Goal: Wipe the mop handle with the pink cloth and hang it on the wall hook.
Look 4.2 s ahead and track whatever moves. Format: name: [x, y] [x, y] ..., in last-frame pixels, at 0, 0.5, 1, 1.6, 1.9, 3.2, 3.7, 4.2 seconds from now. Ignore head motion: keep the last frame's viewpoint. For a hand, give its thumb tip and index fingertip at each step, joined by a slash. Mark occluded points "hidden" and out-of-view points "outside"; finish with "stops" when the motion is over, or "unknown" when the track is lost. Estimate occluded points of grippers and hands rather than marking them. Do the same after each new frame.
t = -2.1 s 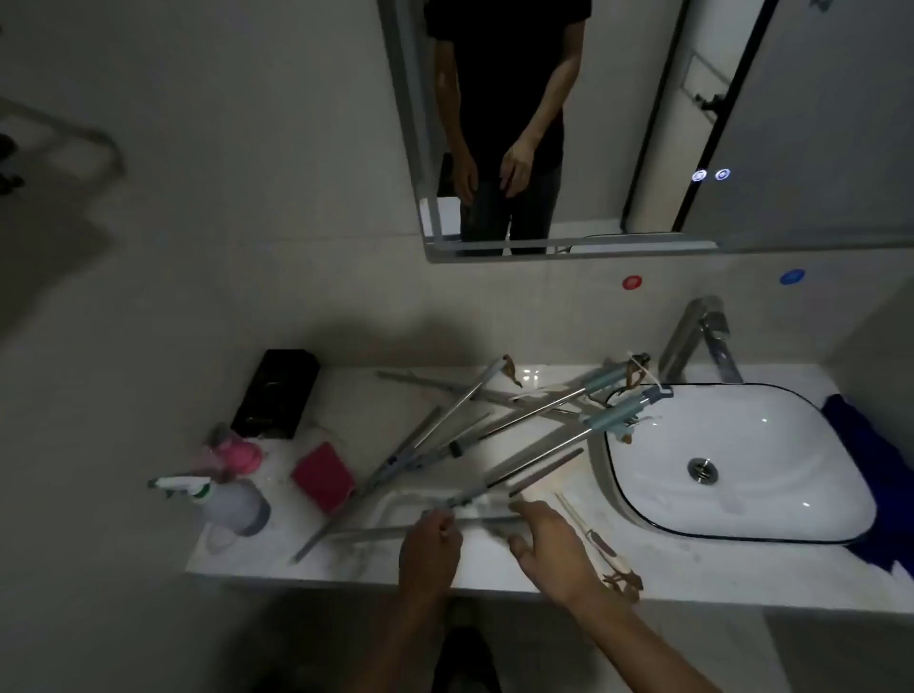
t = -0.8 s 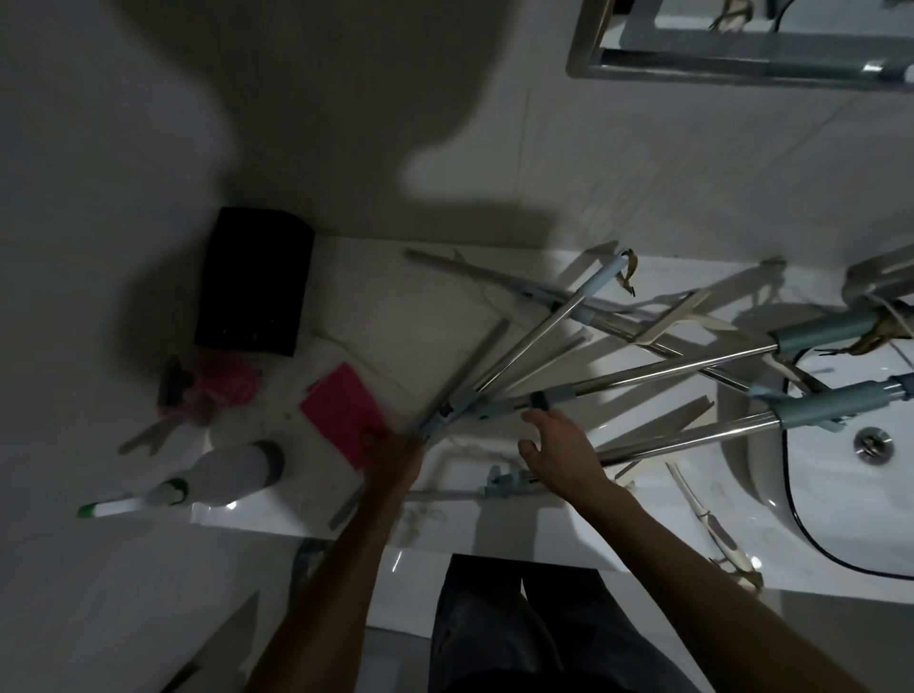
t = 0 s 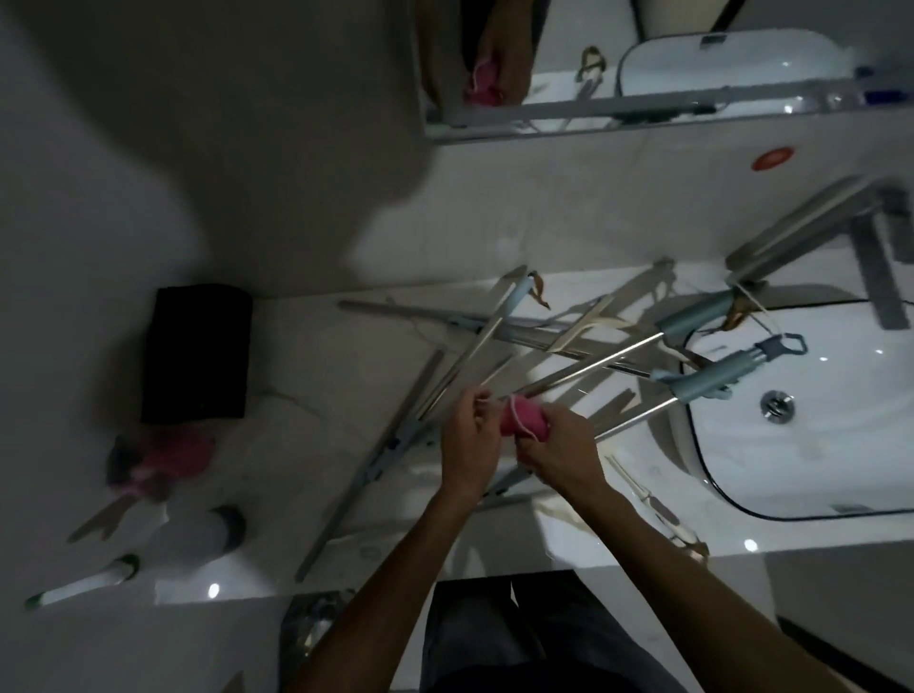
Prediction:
pink cloth with white trim: [524, 419] [659, 432] [722, 384] [679, 406] [735, 395] [819, 396] [905, 338] outside
steel mop with teal grip and white loop: [628, 421] [628, 418] [632, 403] [597, 409] [613, 425] [660, 443] [698, 414] [689, 407]
steel mop with teal grip and brown loop: [586, 366] [586, 366] [586, 366] [586, 366] [586, 366] [673, 379] [649, 341] hidden
left hand: [494, 403]/[497, 398] [626, 433]/[611, 404] [656, 413]/[635, 420] [617, 430]/[599, 421] [612, 442]/[606, 435] [739, 372]/[726, 369] [690, 338]/[702, 319] [789, 309]/[840, 297]
right hand: [519, 444]/[522, 435] [654, 422]/[664, 438] [725, 372]/[724, 403] [696, 395]/[688, 400] [749, 383]/[734, 388] [811, 367]/[803, 370] [898, 306]/[879, 316] outside/[892, 268]

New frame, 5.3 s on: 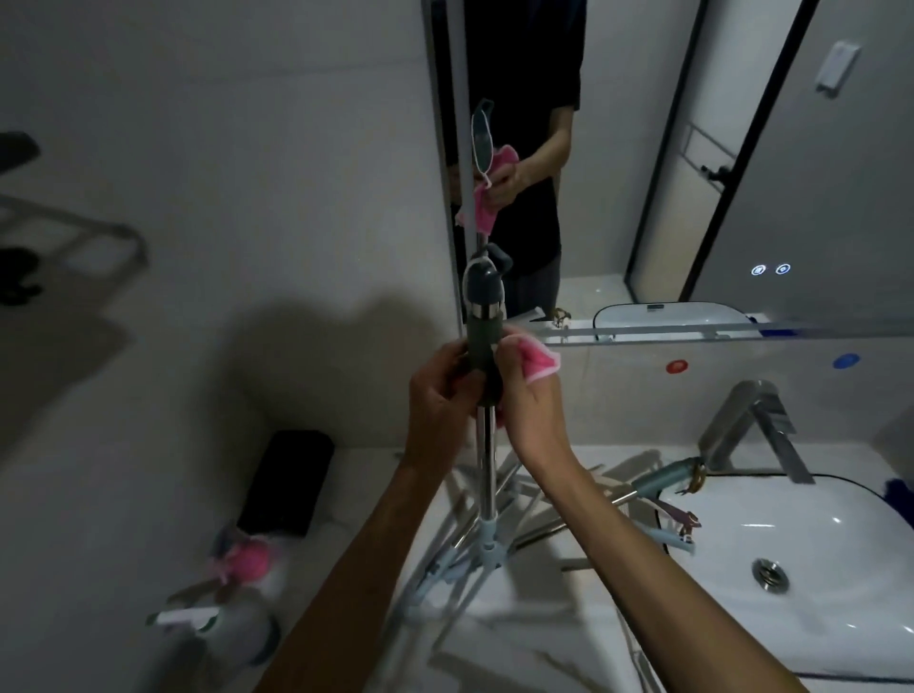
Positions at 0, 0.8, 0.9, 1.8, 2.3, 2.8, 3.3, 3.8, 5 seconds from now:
pink cloth with white trim: [530, 360] [515, 446] [529, 446] [563, 481] [529, 472] [490, 448] [477, 430] [465, 409] [464, 445]
steel mop with teal grip and white loop: [487, 443] [485, 503] [496, 504] [498, 550] [485, 536] [471, 508] [451, 499] [444, 494] [444, 530]
left hand: [477, 374]/[486, 354] [470, 441]/[485, 411] [481, 438]/[500, 415] [512, 472]/[536, 455] [516, 433]/[511, 400] [482, 403]/[484, 387] [478, 386]/[468, 366] [459, 376]/[457, 357] [462, 409]/[452, 384]
right hand: [504, 335]/[482, 330] [485, 426]/[474, 435] [498, 426]/[485, 432] [554, 440]/[522, 464] [543, 434]/[509, 434] [476, 455]/[476, 438] [450, 425]/[457, 403] [448, 407]/[453, 389] [454, 444]/[436, 456]

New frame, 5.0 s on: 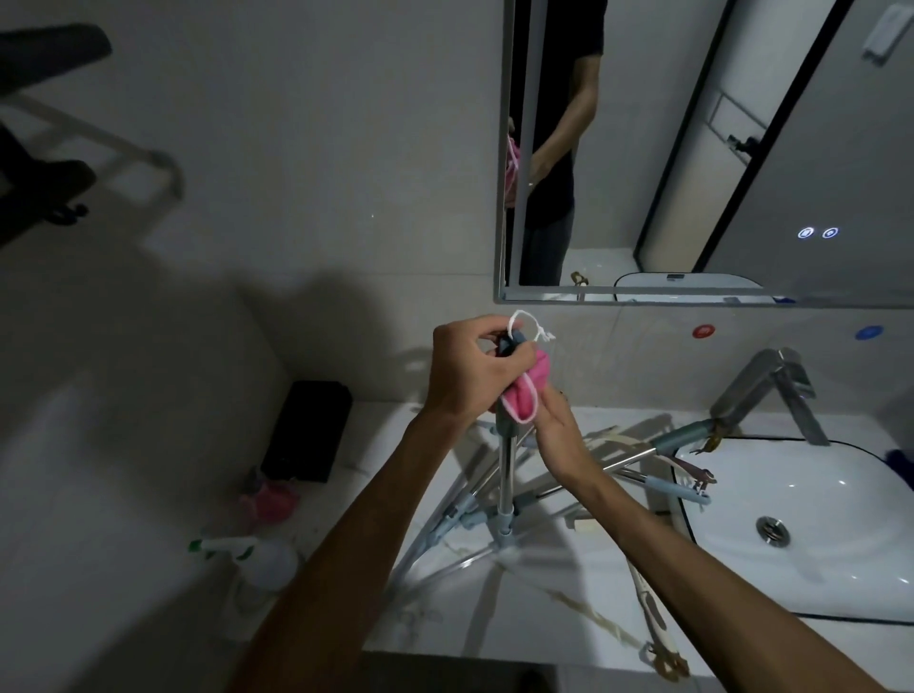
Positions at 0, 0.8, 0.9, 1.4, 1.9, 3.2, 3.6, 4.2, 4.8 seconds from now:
pink cloth with white trim: [526, 383] [533, 381] [529, 383] [514, 378] [510, 396] [507, 435] [497, 463] [598, 521] [651, 579]
steel mop with teal grip and white loop: [507, 460] [524, 478] [522, 480] [506, 489] [506, 496] [499, 498] [495, 538] [597, 612] outside
left hand: [530, 346]/[520, 322] [533, 350]/[534, 329] [528, 352]/[528, 332] [500, 371]/[499, 343] [491, 371]/[490, 343] [519, 362]/[514, 342] [516, 397]/[493, 372] [607, 466]/[600, 431] [783, 604]/[677, 521]
right hand: [517, 381]/[495, 393] [511, 392]/[511, 378] [516, 388]/[506, 388] [487, 383]/[491, 373] [503, 399]/[484, 417] [484, 439]/[492, 447] [465, 476]/[481, 461] [551, 535]/[562, 522] [610, 604]/[616, 564]

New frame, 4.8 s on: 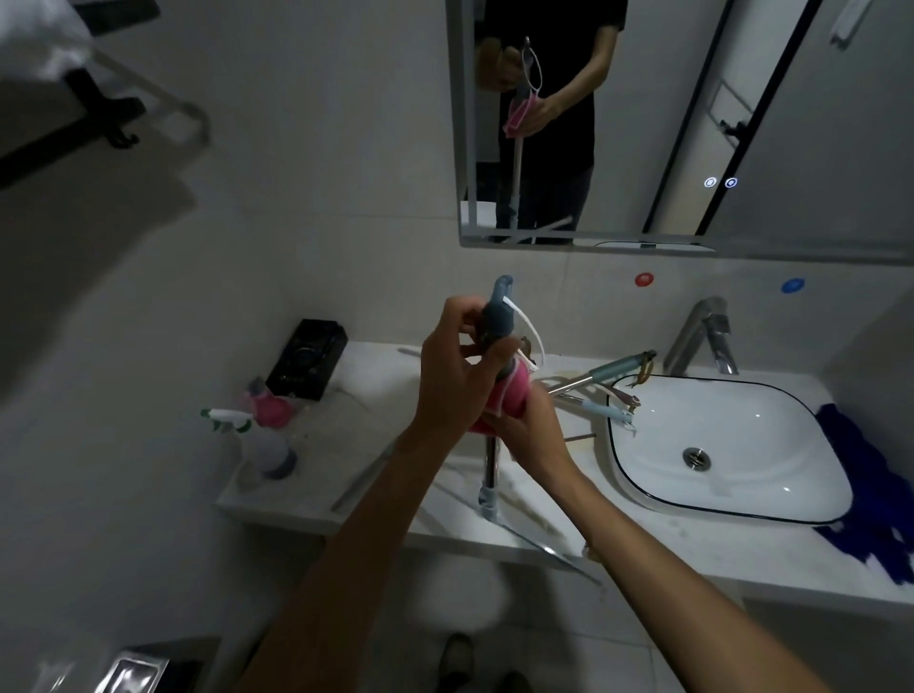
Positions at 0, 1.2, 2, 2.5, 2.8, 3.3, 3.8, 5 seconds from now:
pink cloth with white trim: [507, 394] [488, 363] [482, 381] [470, 381] [465, 377] [470, 335] [471, 316] [468, 298]
steel mop with teal grip and white loop: [491, 447] [456, 397] [469, 386] [462, 372] [460, 361] [468, 298] [462, 299] [455, 324]
left hand: [514, 327]/[487, 311] [493, 315]/[488, 304] [486, 339]/[483, 315] [464, 370]/[465, 356] [463, 353]/[465, 346] [471, 284]/[475, 290] [464, 285]/[465, 294] [473, 279]/[468, 258]
right hand: [474, 406]/[486, 387] [462, 358]/[475, 354] [470, 377]/[469, 367] [460, 386]/[457, 384] [452, 389]/[452, 382] [454, 338]/[456, 337] [465, 322]/[459, 319] [449, 286]/[450, 289]

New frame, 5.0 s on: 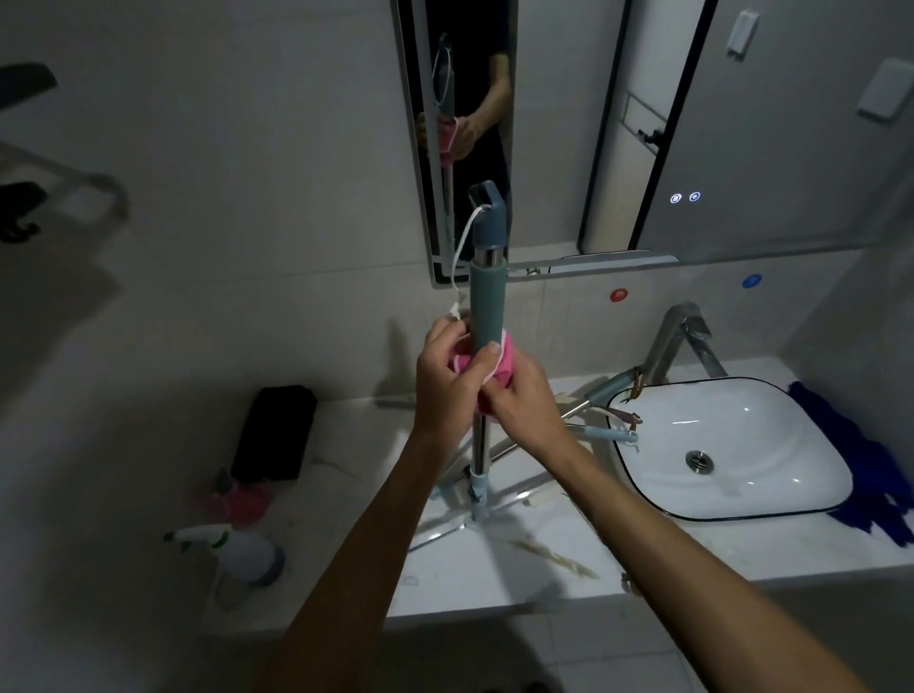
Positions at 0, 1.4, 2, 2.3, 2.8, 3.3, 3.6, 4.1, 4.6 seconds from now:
pink cloth with white trim: [491, 369] [520, 467] [519, 436] [509, 439] [523, 437] [510, 428] [519, 418] [497, 427] [496, 436]
steel mop with teal grip and white loop: [483, 400] [476, 380] [439, 349] [429, 339] [416, 325] [438, 301] [437, 300] [402, 300] [388, 306]
left hand: [495, 347]/[483, 322] [466, 354]/[469, 339] [473, 382]/[469, 389] [464, 374]/[460, 378] [460, 360]/[453, 371] [460, 353]/[474, 352] [467, 356]/[473, 349] [431, 349]/[435, 342] [448, 378]/[428, 349]
right hand: [468, 358]/[467, 360] [509, 501]/[504, 462] [504, 438]/[508, 457] [491, 461]/[495, 443] [503, 443]/[515, 459] [503, 432]/[504, 440] [499, 414]/[509, 442] [482, 443]/[494, 445] [487, 445]/[491, 456]

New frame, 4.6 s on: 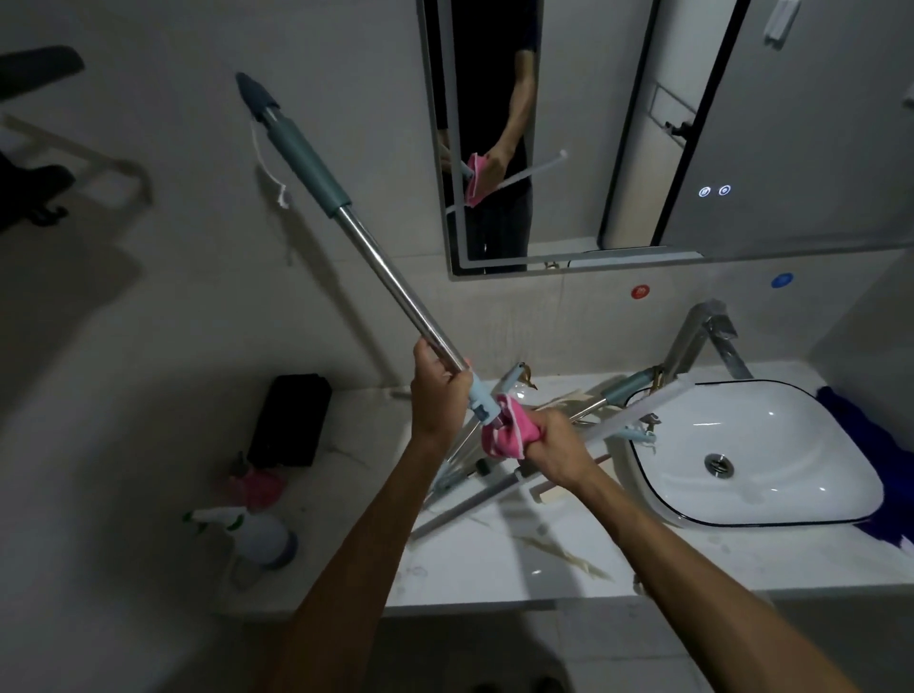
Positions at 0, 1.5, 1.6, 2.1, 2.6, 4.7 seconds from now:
pink cloth with white trim: [510, 430] [508, 428] [510, 427] [502, 429] [553, 398] [513, 351]
steel mop with teal grip and white loop: [404, 296] [430, 287] [434, 282] [411, 275] [383, 296] [468, 270]
left hand: [463, 370]/[443, 340] [486, 383]/[479, 356] [482, 381]/[478, 354] [469, 373]/[465, 350] [460, 384]/[456, 353] [503, 380]/[506, 351]
right hand: [499, 439]/[504, 451] [504, 429]/[506, 441] [500, 422]/[501, 438] [502, 449]/[500, 436] [546, 404]/[536, 393] [510, 331]/[496, 331]

